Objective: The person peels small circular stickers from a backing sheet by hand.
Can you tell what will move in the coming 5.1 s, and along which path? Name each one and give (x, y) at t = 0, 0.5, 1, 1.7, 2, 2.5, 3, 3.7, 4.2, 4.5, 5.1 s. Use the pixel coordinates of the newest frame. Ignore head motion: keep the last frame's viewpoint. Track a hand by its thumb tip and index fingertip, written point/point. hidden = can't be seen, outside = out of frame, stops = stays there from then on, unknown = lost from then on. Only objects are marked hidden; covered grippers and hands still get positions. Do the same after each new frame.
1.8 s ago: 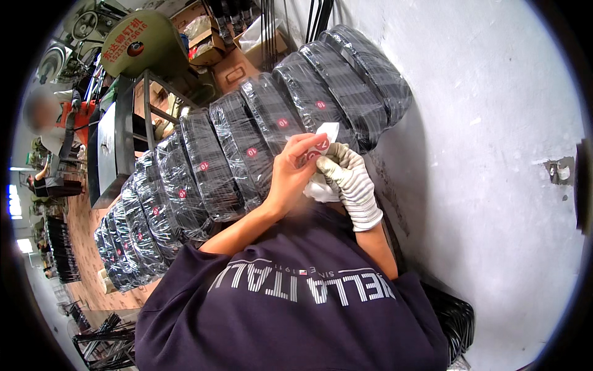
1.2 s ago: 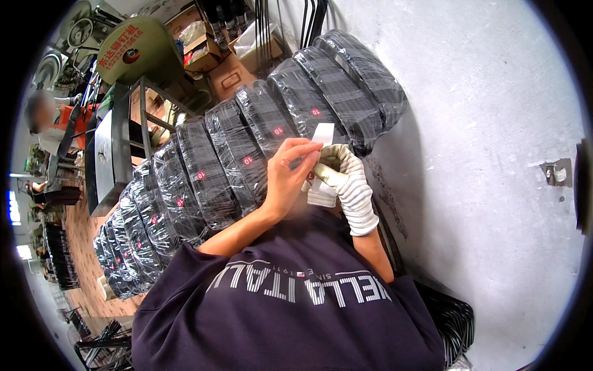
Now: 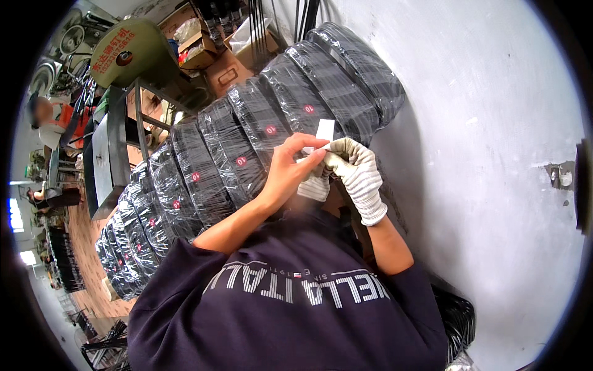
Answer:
white backing strip of red round stickers: (323, 139) (349, 147) (344, 139) (373, 156) (368, 152) (351, 140) (357, 143) (381, 139) (374, 146) (371, 152) (389, 195)
red round number sticker: hidden (348, 134) (349, 114) (349, 91) (349, 83) stops
red round number sticker: hidden hidden hidden (366, 166) (361, 156) (346, 147) hidden hidden (356, 73) stops
loose white work glove: (314, 185) (327, 182) (324, 177) (346, 170) (386, 137) (368, 142) (374, 137) (395, 129) (393, 135) (391, 141) (413, 209)
left hand: (321, 151)/(323, 145) (344, 145)/(347, 132) (340, 141)/(341, 136) (343, 96)/(340, 88) (342, 127)/(347, 116) (349, 146)/(357, 131) (357, 126)/(359, 130) (370, 79)/(367, 72) (332, 105)/(338, 82) (347, 102)/(347, 82) (354, 145)/(363, 136)
right hand: (325, 154)/(322, 151) (351, 145)/(351, 143) (349, 146)/(347, 142) (382, 153)/(381, 149) (374, 145)/(373, 145) (353, 147)/(353, 140) (354, 139)/(359, 134) (383, 140)/(389, 135) (377, 148)/(382, 143) (372, 155)/(376, 152) (388, 200)/(389, 198)

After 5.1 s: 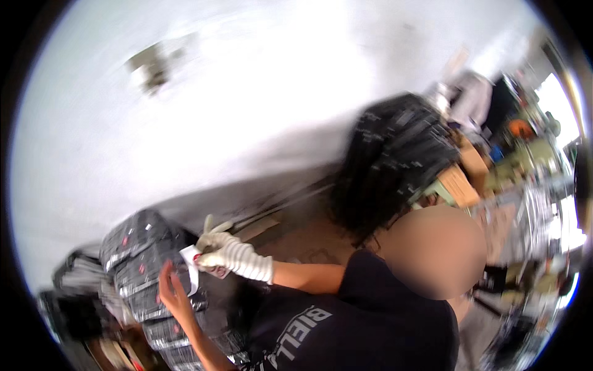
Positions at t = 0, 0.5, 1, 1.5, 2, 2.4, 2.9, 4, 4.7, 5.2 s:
white backing strip of red round stickers: (196, 259) (299, 271) (391, 285) (444, 322) (466, 359) outside outside outside outside outside
loose white work glove: (212, 231) (332, 258) (415, 281) (459, 319) outside outside outside outside outside outside
left hand: (172, 270)/(168, 259) (303, 299)/(296, 281) (383, 296)/(394, 279) (449, 318)/(454, 307) (475, 355)/(470, 356) outside outside outside outside outside
right hand: (200, 260)/(200, 257) (302, 277)/(303, 273) (398, 292)/(395, 289) (453, 316)/(451, 314) (466, 360)/(464, 359) outside outside outside unknown

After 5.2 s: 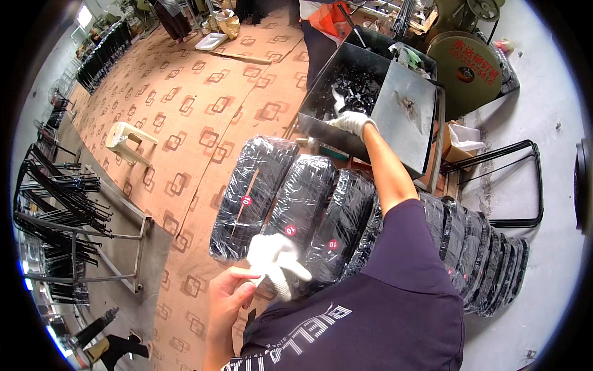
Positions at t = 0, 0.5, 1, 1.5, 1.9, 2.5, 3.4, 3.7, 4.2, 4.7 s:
loose white work glove: (275, 260) (194, 295) (169, 313) (178, 336) (181, 346) (177, 358) (116, 345) (114, 354) (111, 353) (87, 321)
left hand: (252, 284)/(254, 277) (184, 296)/(186, 283) (183, 341)/(178, 333) (183, 342)/(175, 342) (186, 350)/(183, 347) (186, 368)/(181, 363) (114, 343)/(117, 344) (116, 359)/(113, 350) (110, 353)/(109, 347) (93, 324)/(94, 320)
right hand: (333, 105)/(337, 108) (251, 262)/(251, 261) (171, 318)/(165, 309) (188, 337)/(177, 328) (167, 344)/(176, 340) (178, 356)/(180, 355) (114, 345)/(116, 343) (120, 355)/(118, 353) (114, 353)/(113, 350) (86, 324)/(86, 322)

